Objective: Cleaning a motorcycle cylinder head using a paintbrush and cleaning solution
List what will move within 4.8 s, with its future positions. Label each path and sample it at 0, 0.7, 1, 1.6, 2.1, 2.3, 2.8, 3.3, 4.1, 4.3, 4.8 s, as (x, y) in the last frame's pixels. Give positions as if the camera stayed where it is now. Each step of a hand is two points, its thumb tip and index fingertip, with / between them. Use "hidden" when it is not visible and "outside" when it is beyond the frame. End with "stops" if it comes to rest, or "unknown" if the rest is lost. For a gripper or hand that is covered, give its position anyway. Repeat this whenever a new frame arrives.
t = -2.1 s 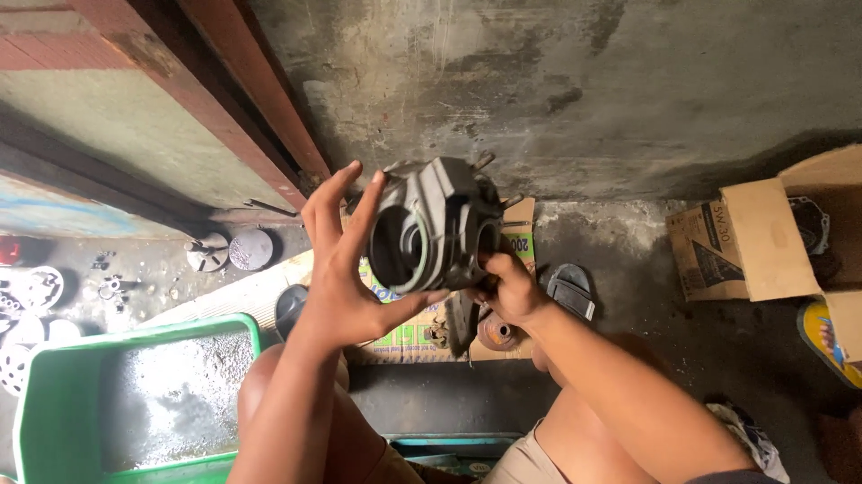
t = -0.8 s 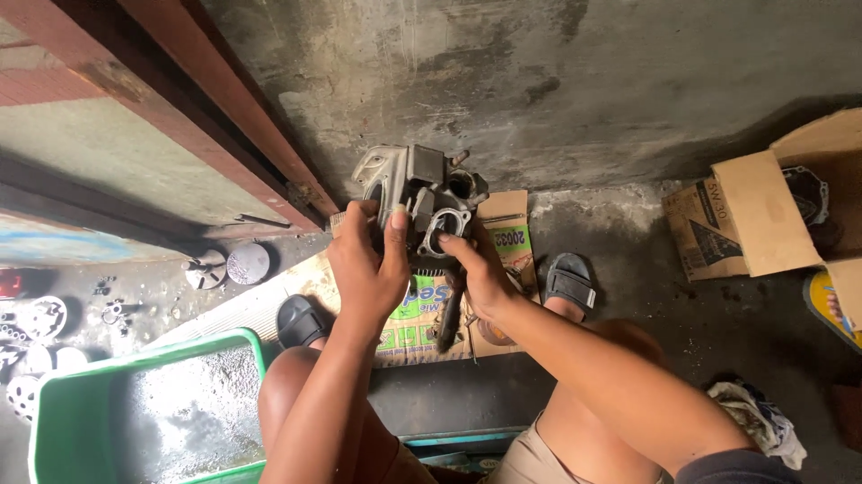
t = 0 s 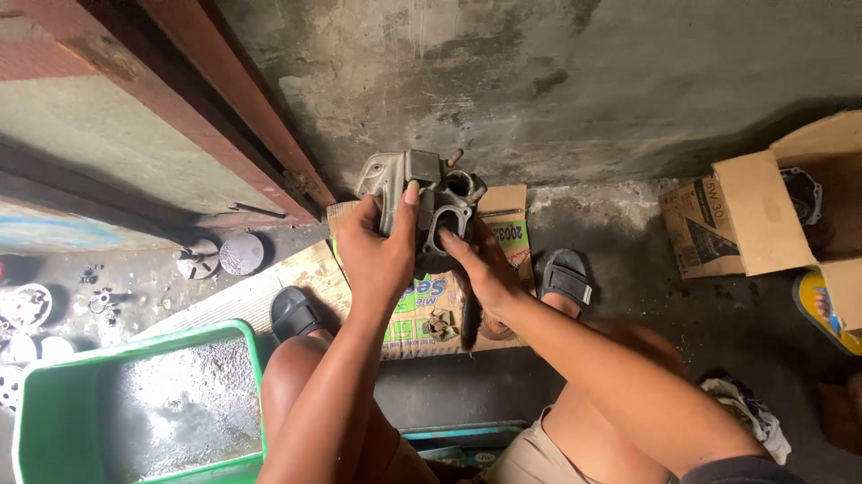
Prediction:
finned metal cylinder head: (420, 211) (413, 210) (395, 211) (418, 224) (410, 226) (397, 227) (395, 224) (398, 226) (408, 232) (411, 237) (418, 242)
wide paintbrush with orange-tipped handle: (470, 302) (469, 301) (496, 241) (546, 206) (515, 200) (491, 233) (490, 213) (494, 213) (500, 203) (482, 224) (486, 200)
left hand: (409, 189)/(396, 232) (406, 198)/(392, 233) (358, 192)/(370, 233) (410, 205)/(405, 238) (371, 206)/(378, 245) (336, 209)/(372, 241) (326, 217)/(373, 224) (337, 219)/(374, 224) (350, 226)/(385, 229) (354, 229)/(383, 234) (367, 226)/(395, 245)
right hand: (432, 234)/(435, 237) (447, 224)/(432, 225) (468, 227)/(476, 198) (604, 170)/(590, 176) (541, 221)/(535, 208) (518, 238)/(504, 235) (505, 226)/(495, 217) (509, 225)/(501, 221) (512, 208)/(498, 206) (502, 241)/(491, 234) (507, 211)/(492, 210)

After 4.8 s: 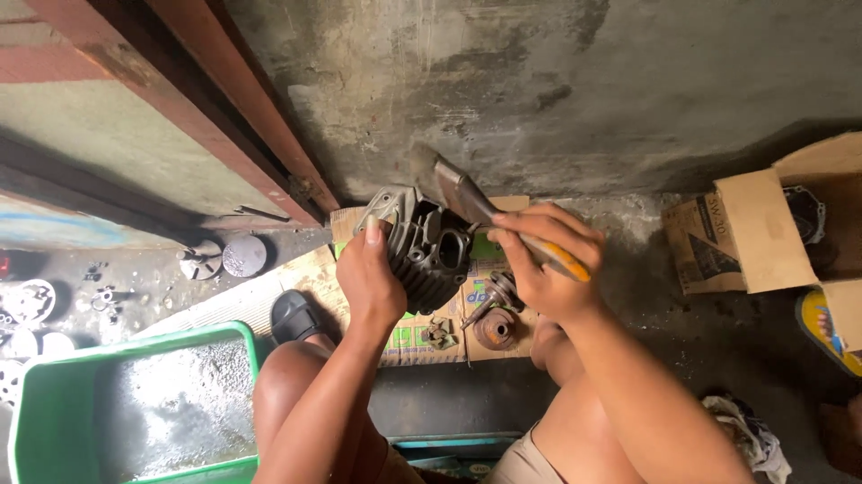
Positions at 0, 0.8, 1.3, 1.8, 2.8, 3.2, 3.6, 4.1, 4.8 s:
finned metal cylinder head: (418, 249) (425, 255) (416, 253) (408, 246) (397, 234) (402, 232) (402, 233) (401, 231) (392, 232)
wide paintbrush with orange-tipped handle: (485, 210) (479, 226) (471, 243) (470, 248) (480, 245) (496, 230) (502, 231) (472, 239) (470, 236)
left hand: (368, 232)/(394, 252) (371, 248)/(409, 243) (344, 225)/(396, 227) (353, 209)/(379, 224) (355, 208)/(372, 220) (362, 215)/(376, 227) (360, 214)/(376, 225) (363, 215)/(376, 228) (332, 202)/(373, 214)
right hand: (505, 221)/(491, 220) (504, 236)/(490, 237) (493, 247)/(481, 250) (493, 267)/(480, 262) (500, 257)/(490, 251) (506, 235)/(510, 247) (512, 227)/(505, 241) (489, 240)/(478, 251) (484, 249)/(477, 248)

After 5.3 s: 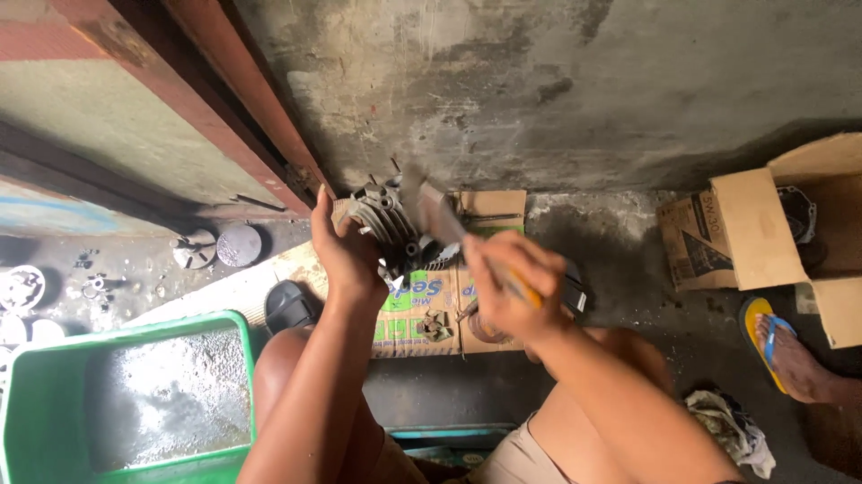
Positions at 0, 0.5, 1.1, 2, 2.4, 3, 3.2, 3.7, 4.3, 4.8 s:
wide paintbrush with orange-tipped handle: (461, 235) (483, 217) (452, 238) (456, 240) (447, 249) (464, 216) (428, 242) (437, 235) (447, 213) (448, 234)
left hand: (320, 169)/(381, 197) (318, 164)/(372, 196) (317, 164)/(377, 196) (310, 170)/(372, 197) (309, 167)/(370, 196) (323, 168)/(374, 199) (326, 171)/(369, 201) (339, 172)/(379, 202) (338, 178)/(374, 210) (343, 190)/(377, 220)
right hand: (472, 251)/(469, 254) (490, 231)/(489, 234) (463, 248)/(462, 253) (468, 259)/(467, 263) (458, 268)/(455, 271) (472, 222)/(471, 229) (446, 258)/(436, 265) (445, 248)/(438, 248) (458, 234)/(453, 232) (465, 240)/(455, 242)

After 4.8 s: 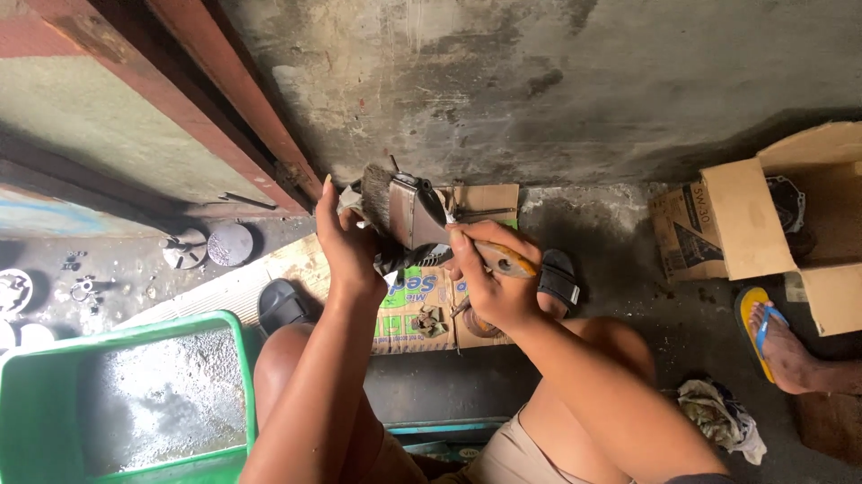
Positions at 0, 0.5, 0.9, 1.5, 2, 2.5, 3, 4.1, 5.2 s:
wide paintbrush with orange-tipped handle: (439, 230) (470, 203) (465, 203) (439, 240) (414, 262) (478, 234) (426, 266) (447, 214) (421, 237)
left hand: (331, 187)/(368, 216) (320, 174)/(366, 211) (320, 178)/(359, 213) (325, 176)/(368, 210) (315, 175)/(367, 206) (308, 164)/(362, 207) (301, 150)/(372, 188) (309, 152)/(366, 198) (320, 180)/(366, 218)
right hand: (455, 236)/(446, 238) (480, 215)/(474, 219) (479, 210)/(470, 217) (455, 250)/(446, 256) (424, 287)/(420, 288) (482, 240)/(477, 244) (445, 288)/(438, 289) (453, 232)/(449, 234) (435, 249)/(431, 256)

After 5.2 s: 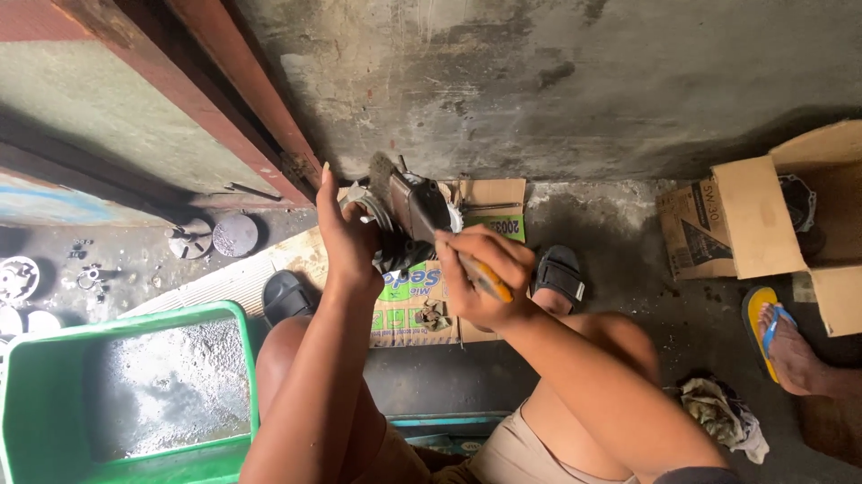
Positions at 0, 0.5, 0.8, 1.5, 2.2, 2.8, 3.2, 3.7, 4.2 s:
finned metal cylinder head: (395, 221) (396, 218) (397, 220) (393, 218) (394, 219) (396, 219) (394, 222) (387, 217) (376, 217)
wide paintbrush with orange-tipped handle: (431, 229) (469, 238) (450, 230) (455, 236) (455, 238) (448, 218) (421, 230) (470, 208) (421, 253)
left hand: (329, 170)/(374, 210) (332, 174)/(372, 212) (335, 173)/(378, 213) (315, 162)/(362, 206) (327, 165)/(367, 205) (335, 175)/(369, 208) (334, 160)/(376, 188) (310, 150)/(363, 183) (302, 141)/(358, 176)
right hand: (445, 241)/(441, 248) (491, 237)/(485, 256) (462, 231)/(465, 253) (471, 233)/(477, 258) (463, 242)/(467, 260) (452, 229)/(451, 234) (430, 244)/(429, 250) (473, 208)/(470, 217) (438, 273)/(435, 278)

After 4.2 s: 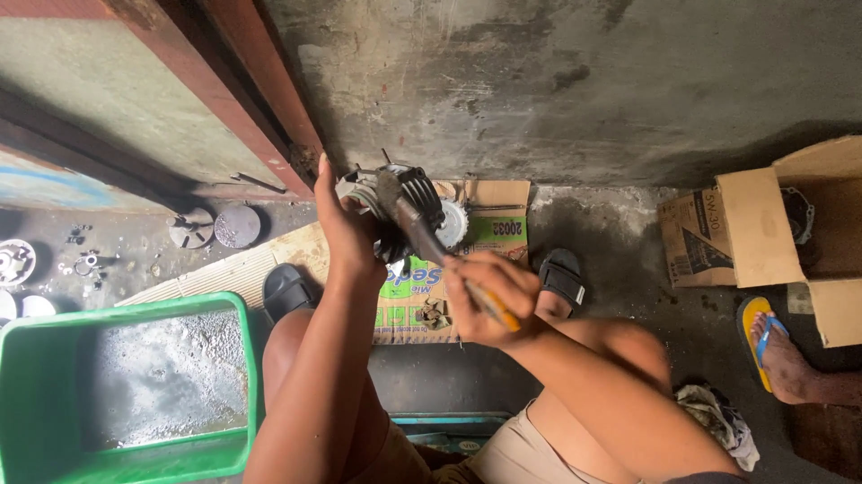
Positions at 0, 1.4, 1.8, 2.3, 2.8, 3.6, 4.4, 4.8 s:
finned metal cylinder head: (392, 212) (403, 214) (406, 217) (407, 223) (419, 219) (417, 224) (420, 215) (422, 216)
wide paintbrush with orange-tipped handle: (436, 250) (443, 227) (475, 203) (455, 226) (502, 186) (503, 181) (507, 206) (482, 242)
left hand: (324, 133)/(374, 171) (346, 157)/(383, 179) (342, 165)/(380, 200) (351, 169)/(380, 202) (374, 170)/(388, 199) (438, 198)/(402, 207) (408, 194)/(395, 210) (411, 191)/(400, 213)
right hand: (452, 270)/(449, 275) (454, 250)/(449, 250) (488, 211)/(480, 220) (467, 234)/(466, 248) (516, 183)/(505, 200) (514, 166)/(507, 186) (498, 192)/(482, 188) (473, 212)/(464, 199)

